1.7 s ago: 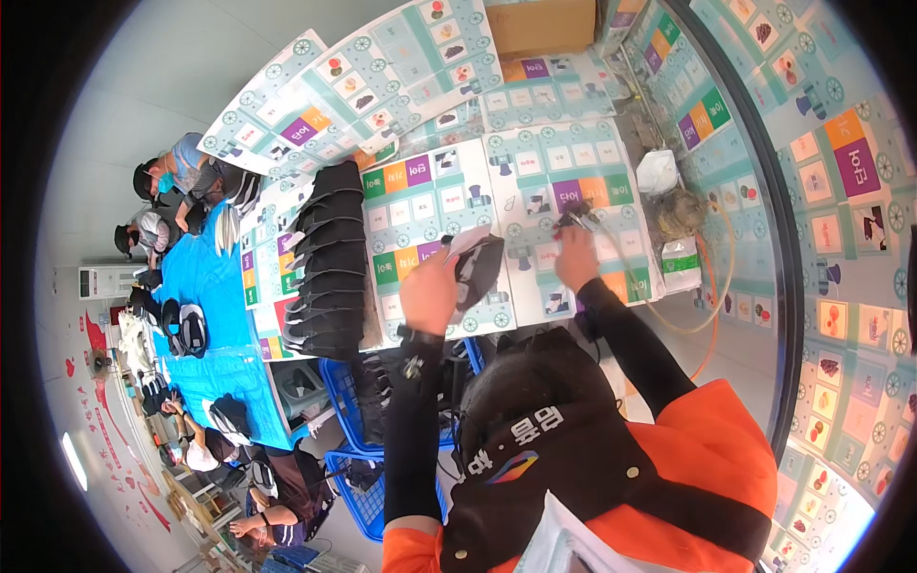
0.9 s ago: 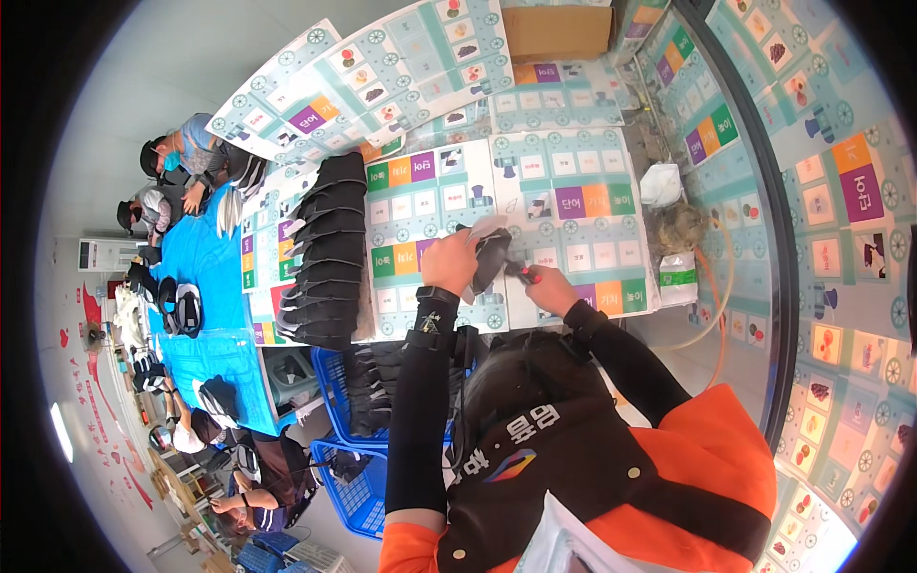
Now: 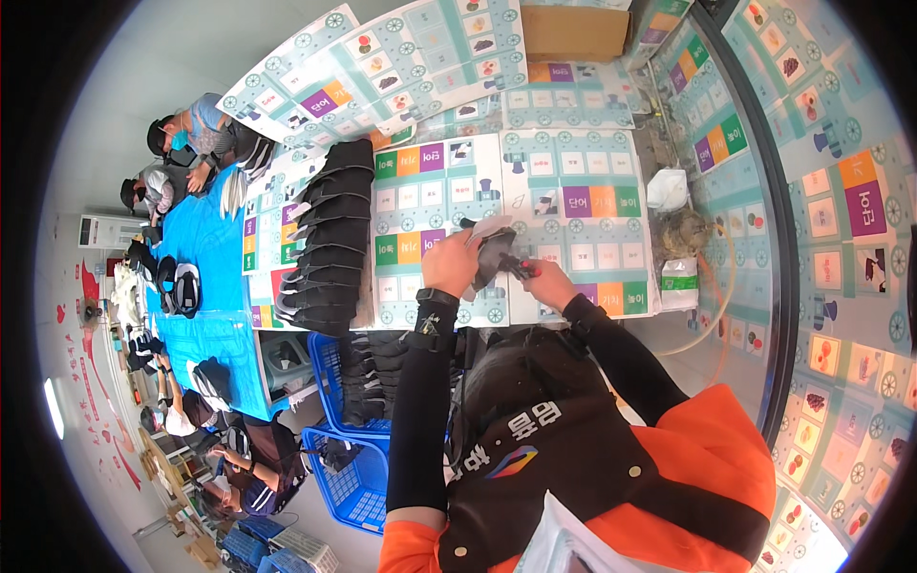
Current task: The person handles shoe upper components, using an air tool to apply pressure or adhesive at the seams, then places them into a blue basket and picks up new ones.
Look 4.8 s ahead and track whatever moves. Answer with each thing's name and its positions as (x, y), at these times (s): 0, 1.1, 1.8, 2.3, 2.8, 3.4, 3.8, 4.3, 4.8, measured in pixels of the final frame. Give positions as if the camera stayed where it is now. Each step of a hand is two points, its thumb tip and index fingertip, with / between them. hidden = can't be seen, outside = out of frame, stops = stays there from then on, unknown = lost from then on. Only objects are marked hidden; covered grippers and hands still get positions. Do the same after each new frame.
air spray gun with hose: (516, 266) (524, 261) (516, 272) (563, 251) (596, 236) (557, 234) (582, 245) stops
black and gray shoe upper: (491, 251) (496, 243) (494, 234) (473, 251) (450, 269) (202, 300) (215, 350) stops
black and gray shoe upper: (317, 321) (317, 321) (317, 321) (317, 321) (317, 321) (317, 321) (317, 315) (298, 369) (377, 287)
left hand: (480, 240)/(471, 233) (492, 231)/(483, 227) (476, 228)/(464, 231) (493, 175)/(478, 172) (386, 307)/(384, 305) (272, 340)/(272, 342) (329, 310)/(334, 320) (312, 369)/(320, 373) (374, 312)/(390, 305)
right hand: (526, 280)/(523, 276) (538, 271)/(535, 269) (524, 287)/(520, 284) (571, 227)/(580, 222) (588, 260)/(599, 251) (540, 251)/(535, 239) (559, 258)/(557, 251) (454, 293)/(448, 289) (438, 283)/(415, 243)

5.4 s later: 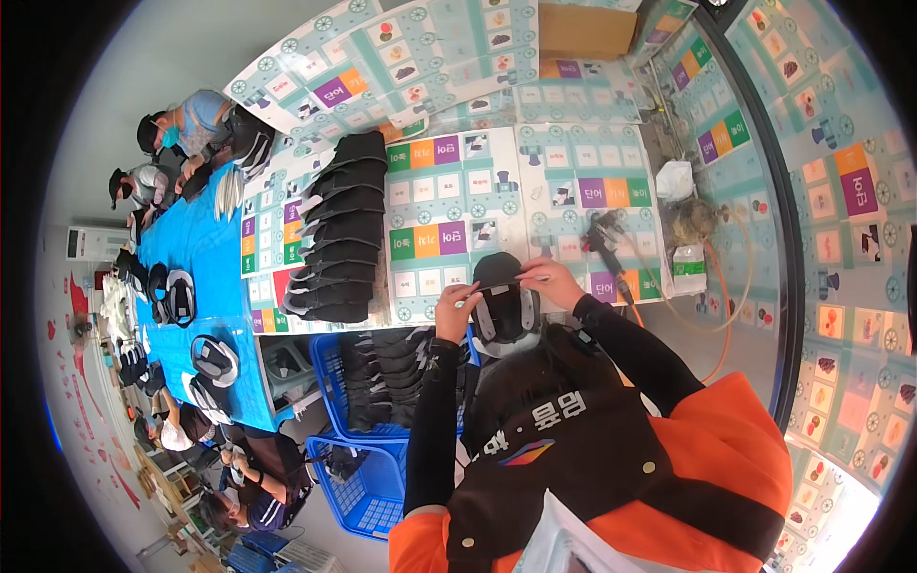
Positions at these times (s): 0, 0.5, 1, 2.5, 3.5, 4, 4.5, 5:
air spray gun with hose: (599, 233) (599, 233) (599, 233) (554, 254) (548, 258) (554, 251) (566, 242) (590, 233)
black and gray shoe upper: (503, 304) (509, 308) (483, 245) (530, 234) (526, 240) (531, 233) (537, 228) (447, 276)
left hand: (480, 297)/(477, 284) (476, 277)/(485, 279) (435, 281)/(416, 254) (518, 230)/(503, 219) (513, 240)/(498, 231) (521, 227)/(506, 219) (529, 223)/(512, 216) (410, 296)/(407, 299)
right hand: (522, 285)/(520, 275) (517, 266)/(517, 265) (545, 219)/(545, 208) (568, 263)/(564, 265) (559, 274)/(556, 273) (566, 261)/(562, 259) (575, 260)/(573, 258) (591, 248)/(593, 241)

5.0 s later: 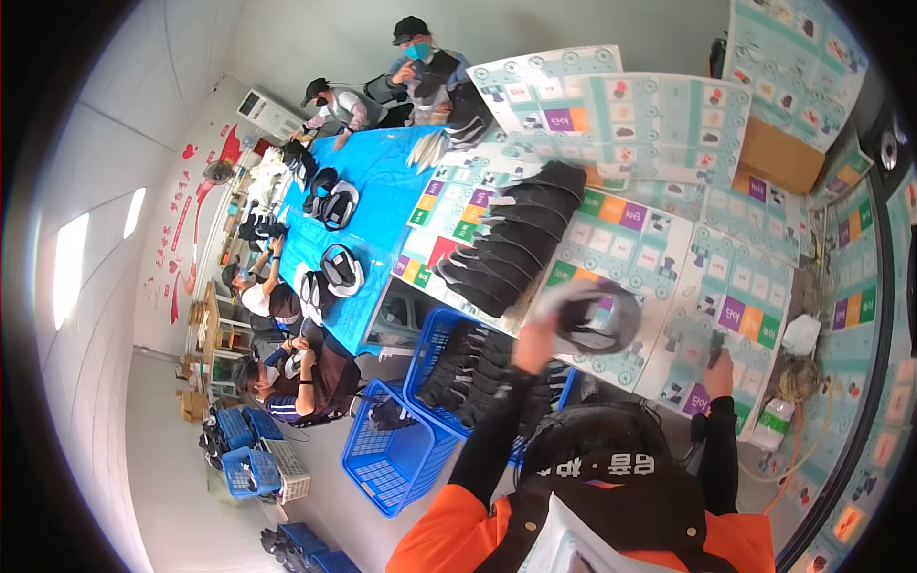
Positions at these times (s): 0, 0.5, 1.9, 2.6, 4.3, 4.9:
air spray gun with hose: (716, 347) (719, 338) (718, 346) (718, 346) (672, 348) (671, 341)
black and gray shoe upper: (590, 317) (361, 181) (341, 205) stops
black and gray shoe upper: (474, 289) (474, 289) (613, 356) (608, 340) (655, 317) (650, 319)
left hand: (553, 315)/(548, 317) (480, 297)/(476, 302) (598, 344)/(596, 338) (600, 302)/(602, 305) (655, 310)/(647, 301) (644, 314)/(639, 303)
right hand: (710, 360)/(715, 355) (716, 350)/(718, 337) (636, 347)/(636, 329) (629, 320)/(629, 303) (673, 358)/(673, 353) (668, 350)/(666, 351)

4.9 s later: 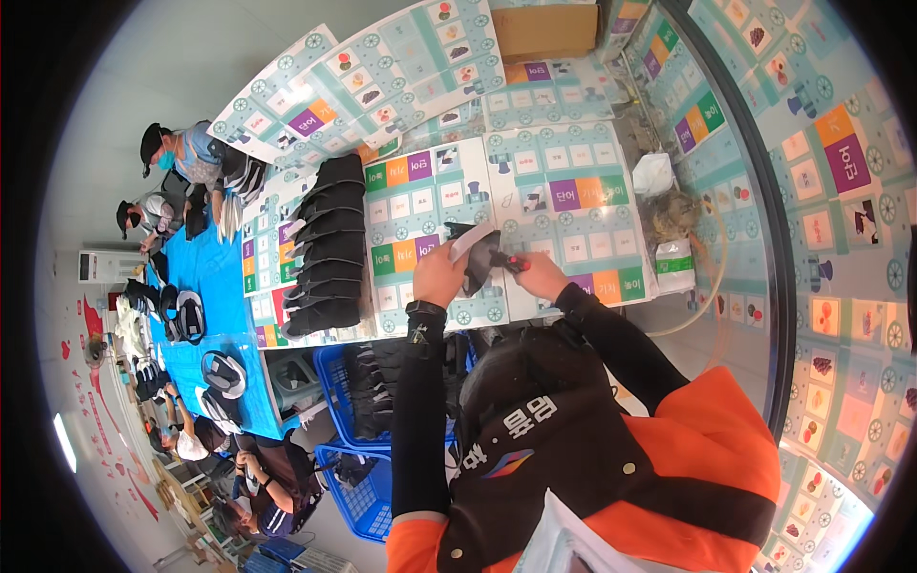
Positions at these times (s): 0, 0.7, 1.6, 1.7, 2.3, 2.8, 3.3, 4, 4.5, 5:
air spray gun with hose: (507, 262) (511, 271) (519, 257) (501, 268) (564, 232) stops
black and gray shoe upper: (477, 254) (476, 255) (482, 247) (468, 251) (187, 305) (188, 316) stops
black and gray shoe upper: (324, 317) (324, 317) (324, 317) (324, 317) (324, 317) (335, 330) (425, 307) (453, 312) (448, 277) (473, 249)
left hand: (465, 253)/(456, 246) (464, 256)/(458, 247) (474, 242)/(465, 237) (459, 249)/(449, 247) (245, 370)/(243, 374) (313, 334)/(312, 325) (398, 325)/(382, 309) (400, 299)/(418, 297) (405, 300)/(397, 283) (465, 252)/(453, 245)
right hand: (515, 269)/(515, 271) (523, 284)/(521, 285) (529, 265)/(527, 262) (521, 278)/(517, 272) (577, 235)/(572, 217) (554, 258)/(549, 251) (432, 286)/(423, 272) (452, 278)/(447, 267) (495, 237)/(494, 219) (574, 241)/(578, 230)

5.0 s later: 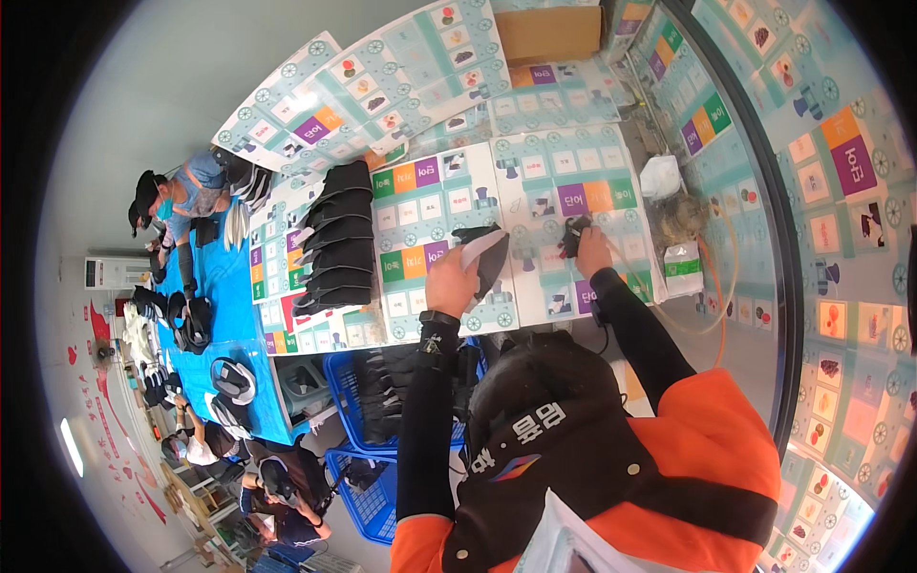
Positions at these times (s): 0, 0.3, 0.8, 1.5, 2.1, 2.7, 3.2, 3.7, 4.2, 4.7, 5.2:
air spray gun with hose: (575, 233) (577, 233) (528, 262) (521, 260) (520, 279) (525, 263) (531, 259) (559, 253) (574, 236) (565, 242) (566, 243)
black and gray shoe upper: (483, 256) (489, 256) (495, 249) (490, 256) (489, 258) (492, 251) (491, 255) (477, 269) (173, 297) (198, 277) (198, 277)
black and gray shoe upper: (335, 298) (335, 298) (335, 298) (335, 298) (335, 298) (335, 298) (335, 298) (335, 298) (335, 298) (343, 301) (384, 324)
black and gray shoe upper: (338, 278) (338, 278) (338, 278) (338, 278) (338, 278) (338, 278) (338, 278) (338, 278) (338, 278) (340, 279) (402, 366)
left hand: (475, 260)/(463, 253) (480, 253)/(469, 241) (488, 243)/(475, 234) (479, 254)/(464, 244) (477, 260)/(464, 249) (482, 252)/(470, 243) (482, 254)/(469, 244) (437, 292)/(434, 296) (281, 344)/(263, 347) (327, 312)/(323, 304) (360, 357)/(354, 346)
right hand: (583, 246)/(587, 235) (581, 251)/(588, 241) (538, 276)/(537, 270) (529, 270)/(527, 269) (532, 291)/(530, 291) (537, 268)/(536, 268) (544, 270)/(544, 268) (558, 259)/(559, 257) (586, 248)/(581, 236) (587, 264)/(583, 256) (431, 322)/(421, 290)

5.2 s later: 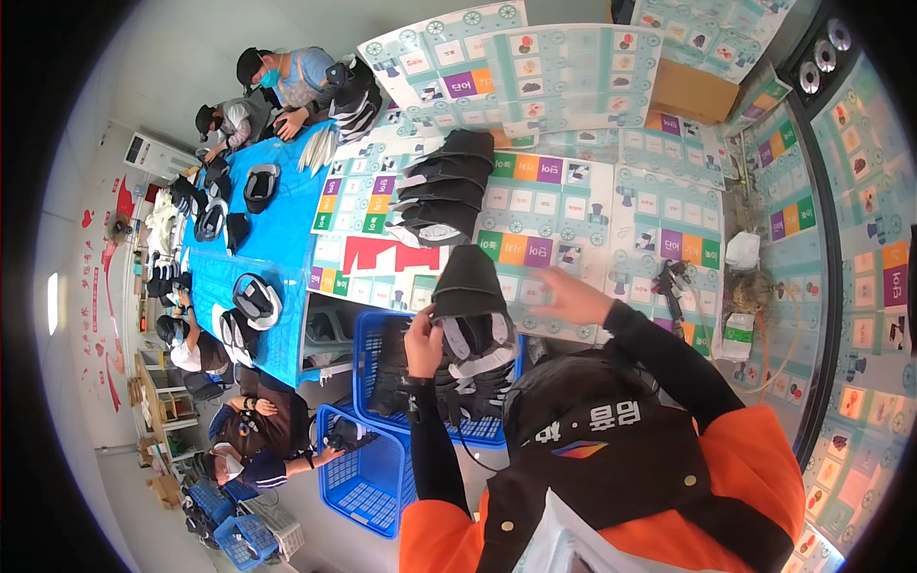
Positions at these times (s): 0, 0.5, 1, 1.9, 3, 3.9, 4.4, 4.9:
air spray gun with hose: (669, 281) (669, 281) (669, 281) (669, 281) (660, 277) (623, 294) (623, 285) (614, 299)
black and gray shoe upper: (471, 298) (549, 261) (565, 304) (546, 319) (604, 268) (615, 266) (605, 269) (606, 271)
black and gray shoe upper: (477, 345) (458, 334) (421, 271) stops
left hand: (437, 323)/(434, 310) (417, 336)/(420, 310) (540, 308)/(542, 279) (513, 289)/(522, 292) (593, 262)/(582, 257) (607, 255)/(595, 250) (590, 263)/(580, 259) (590, 269)/(581, 262)
right hand: (537, 310)/(534, 276) (590, 238)/(592, 242) (582, 251)/(580, 259) (571, 282)/(571, 278) (663, 298)/(673, 287) (637, 307)/(632, 304) (634, 297)/(628, 294) (626, 313)/(622, 309)

